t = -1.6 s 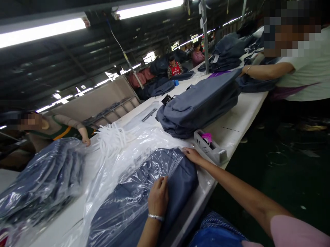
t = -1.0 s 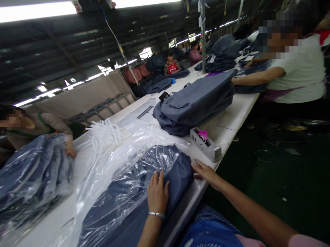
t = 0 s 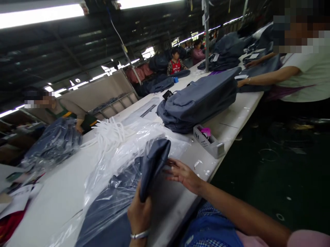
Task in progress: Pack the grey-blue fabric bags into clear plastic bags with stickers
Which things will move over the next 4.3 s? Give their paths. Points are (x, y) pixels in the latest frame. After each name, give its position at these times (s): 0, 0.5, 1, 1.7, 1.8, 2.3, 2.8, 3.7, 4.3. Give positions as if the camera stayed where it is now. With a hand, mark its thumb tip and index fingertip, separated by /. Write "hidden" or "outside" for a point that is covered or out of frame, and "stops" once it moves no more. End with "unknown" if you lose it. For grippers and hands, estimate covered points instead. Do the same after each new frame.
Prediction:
grey-blue fabric bag: (126, 196) (122, 187) (116, 182) (112, 182) (112, 183) (117, 184) (114, 190) (110, 199) (122, 198)
clear plastic bag: (124, 189) (134, 182) (139, 173) (139, 172) (139, 173) (132, 174) (124, 174) (120, 190) (129, 199)
left hand: (147, 194)/(140, 181) (125, 181)/(119, 184) (115, 186)/(108, 192) (108, 189)/(101, 195) (109, 188)/(102, 194) (119, 183)/(113, 184) (128, 179)/(120, 176) (131, 165)/(126, 158) (149, 175)/(147, 163)
right hand: (173, 169)/(169, 161) (151, 152)/(150, 144) (143, 143)/(143, 141) (146, 139)/(146, 142) (148, 141)/(147, 145) (147, 143)/(149, 138) (152, 159)/(151, 162) (143, 175)/(142, 169) (163, 234)/(160, 239)

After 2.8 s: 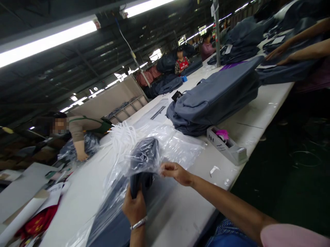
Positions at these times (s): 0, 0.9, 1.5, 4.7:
grey-blue fabric bag: (126, 196) (123, 204) (137, 204) (157, 189)
clear plastic bag: (135, 182) (132, 196) (142, 206) (151, 215)
left hand: (139, 186)/(132, 182) (142, 171)/(137, 164) (160, 182)/(158, 169) (182, 238)/(178, 220)
right hand: (163, 167)/(162, 169) (155, 181)/(153, 174) outside (177, 225)/(177, 219)

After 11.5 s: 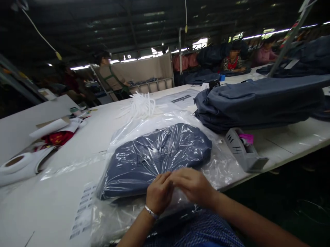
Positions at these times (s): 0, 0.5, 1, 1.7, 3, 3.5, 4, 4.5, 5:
clear plastic bag: (160, 168) (158, 163) (158, 163) (156, 175) hidden (162, 168) (158, 175) (163, 174) (163, 174)
left hand: (173, 185)/(176, 175) (133, 178)/(133, 165) (146, 193)/(147, 176) (145, 192)/(147, 178) (145, 191)/(149, 180) unknown
right hand: (177, 186)/(168, 183) (196, 154)/(194, 143) (199, 160)/(196, 147) (216, 205)/(208, 203) unknown

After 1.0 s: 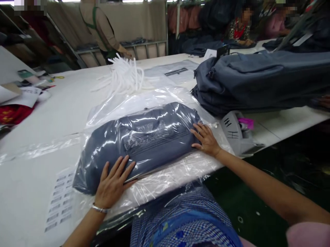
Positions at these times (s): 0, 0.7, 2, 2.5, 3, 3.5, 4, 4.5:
clear plastic bag: (144, 154) (145, 169) hidden (152, 159) (147, 166) (154, 167) stops
sheet of barcode stickers: (59, 201) (59, 201) (59, 201) (59, 201) (59, 201) (59, 201) (59, 201) (64, 225)
right hand: (192, 144)/(191, 130) (208, 189)/(201, 188) unknown

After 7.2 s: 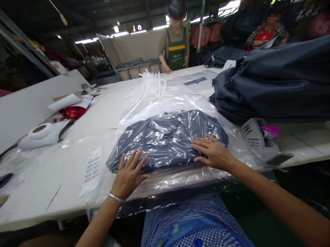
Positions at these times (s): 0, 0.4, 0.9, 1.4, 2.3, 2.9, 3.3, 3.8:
grey-blue fabric bag: (168, 141) (166, 139) (164, 141) (165, 144) (163, 143) (165, 142) (171, 140) (175, 140)
clear plastic bag: (170, 154) (169, 151) (167, 152) (167, 154) (167, 156) (168, 149) (174, 147) (176, 145)
left hand: (148, 172)/(148, 155) (127, 168)/(137, 158) (127, 173)/(141, 166) (138, 182)/(141, 165) (142, 184)/(140, 167) (138, 181)/(140, 166) (146, 190)/(140, 167) (114, 183)/(122, 174)
right hand: (195, 158)/(191, 146) (208, 150)/(195, 145) (216, 160)/(200, 155) (208, 162)/(199, 153) (211, 189)/(201, 187) (190, 144)/(192, 146) stops

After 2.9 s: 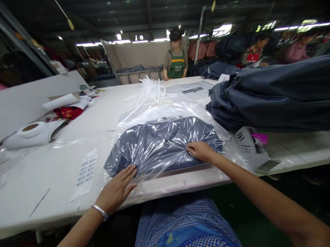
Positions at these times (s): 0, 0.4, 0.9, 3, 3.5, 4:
grey-blue fabric bag: (164, 145) (170, 144) (173, 143) (153, 149) (154, 150) (158, 149)
clear plastic bag: (167, 152) (172, 151) (175, 148) (153, 149) (154, 149) (158, 148)
left hand: (135, 185)/(138, 169) (143, 194)/(138, 170) (111, 185)/(120, 176) unknown
right hand: (188, 148)/(190, 151) (188, 149)/(190, 152) (188, 149)/(190, 152) (214, 140)/(215, 141) (211, 141)/(208, 142) (211, 141)/(207, 143)

